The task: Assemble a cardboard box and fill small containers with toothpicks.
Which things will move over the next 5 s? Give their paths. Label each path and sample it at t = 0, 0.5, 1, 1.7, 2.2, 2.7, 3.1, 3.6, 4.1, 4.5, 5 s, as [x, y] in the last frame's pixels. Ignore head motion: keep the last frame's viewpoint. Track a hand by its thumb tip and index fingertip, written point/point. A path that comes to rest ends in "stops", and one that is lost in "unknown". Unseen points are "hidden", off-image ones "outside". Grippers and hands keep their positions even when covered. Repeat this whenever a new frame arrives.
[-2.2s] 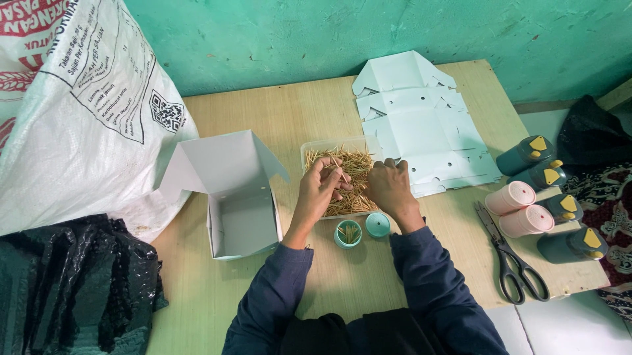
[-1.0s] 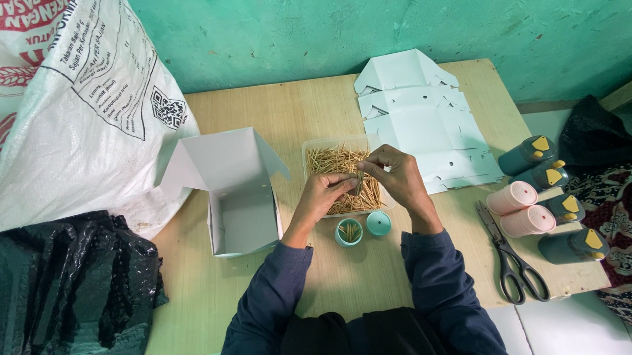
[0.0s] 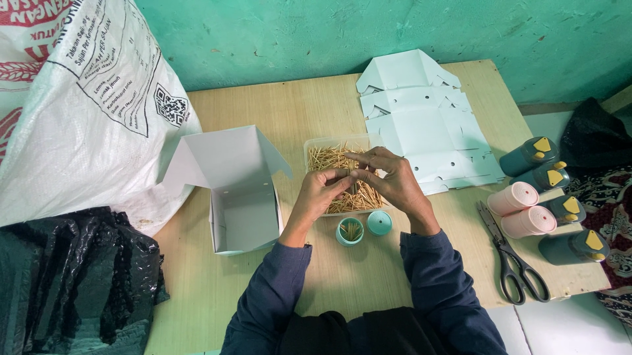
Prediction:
small bunch of toothpicks: [354, 182] [351, 183] [342, 201] [346, 223] hidden hidden hidden hidden hidden hidden hidden
small bunch of toothpicks: hidden hidden hidden hidden hidden hidden hidden hidden [332, 164] [327, 165] [319, 170]
left hand: [356, 180]/[356, 176] [355, 186]/[353, 176] [351, 204]/[350, 200] [349, 224]/[348, 222] [346, 230]/[346, 225] [322, 190]/[324, 190] [319, 188]/[320, 193] [323, 188]/[326, 190] [335, 168]/[338, 162] [328, 166]/[328, 160] [316, 166]/[322, 161]
right hand: [352, 174]/[349, 155] [351, 173]/[347, 164] [345, 198]/[347, 192] [349, 220]/[349, 216] [349, 225]/[350, 222] [334, 177]/[331, 179] [335, 177]/[335, 178] [350, 168]/[355, 166] [339, 168]/[337, 167] [334, 178]/[336, 172] [355, 180]/[359, 183]

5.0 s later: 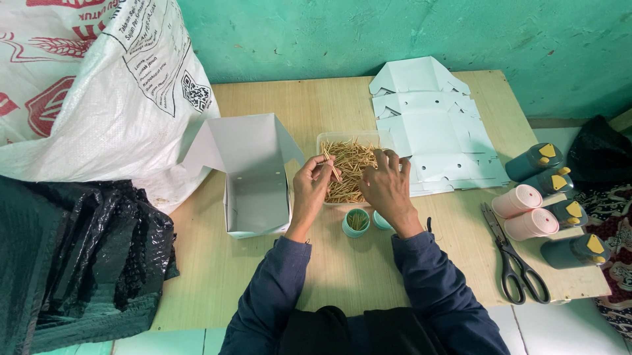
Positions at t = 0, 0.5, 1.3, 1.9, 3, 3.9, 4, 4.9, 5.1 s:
small bunch of toothpicks: [332, 167] [335, 166] [330, 167] [330, 166] [349, 180] [356, 215] [356, 218] hidden hidden
left hand: [329, 163]/[334, 158] [342, 169]/[341, 165] [331, 165]/[333, 162] [331, 164]/[333, 162] [356, 183]/[353, 186] [364, 218]/[362, 217] [363, 221]/[361, 221] [335, 189]/[338, 184] [337, 186]/[336, 179]
right hand: [365, 180]/[369, 183] [363, 171]/[365, 173] [340, 179]/[342, 179] [359, 167]/[360, 165] [354, 171]/[351, 165] [362, 211]/[362, 210] [362, 215]/[363, 214] [355, 191]/[360, 190] [351, 187]/[354, 183]

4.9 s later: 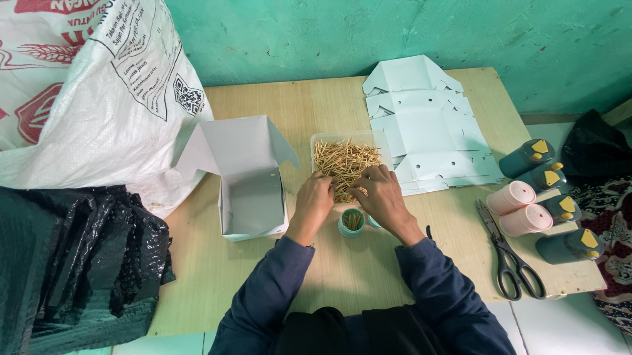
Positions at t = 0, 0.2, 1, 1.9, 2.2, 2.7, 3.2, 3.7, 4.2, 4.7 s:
small bunch of toothpicks: hidden hidden [335, 165] [335, 165] [335, 164] [337, 166] [337, 163] [340, 189] [339, 166] [336, 165]
left hand: [330, 188]/[334, 183] [332, 184]/[332, 177] [337, 169]/[338, 169] [337, 167]/[335, 168] [336, 167]/[333, 168] [336, 167]/[332, 166] [335, 163]/[337, 162] [345, 196]/[345, 195] [341, 170]/[338, 161] [339, 168]/[340, 166]
right hand: [350, 190]/[355, 188] [346, 186]/[350, 181] [362, 165]/[365, 165] [344, 176]/[345, 172] [346, 171]/[348, 170] [344, 176]/[346, 172] [349, 170]/[351, 171] [358, 166]/[360, 167] [346, 177]/[346, 176] [343, 177]/[341, 175]

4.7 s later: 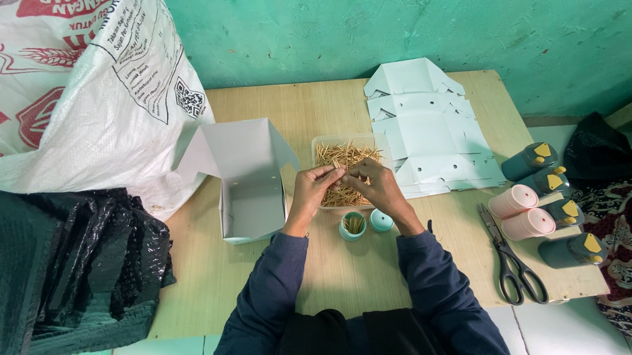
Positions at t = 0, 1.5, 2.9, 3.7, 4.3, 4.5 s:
small bunch of toothpicks: [339, 168] [335, 166] [353, 199] [353, 223] hidden hidden
left hand: [342, 171]/[342, 168] [339, 165]/[339, 165] [357, 202]/[354, 201] [348, 223]/[351, 224] [334, 196]/[338, 195] [335, 188]/[338, 186]
right hand: [346, 180]/[344, 178] [345, 177]/[346, 176] [351, 194]/[351, 190] [356, 223]/[358, 221] [355, 197]/[359, 196] [344, 193]/[351, 193]

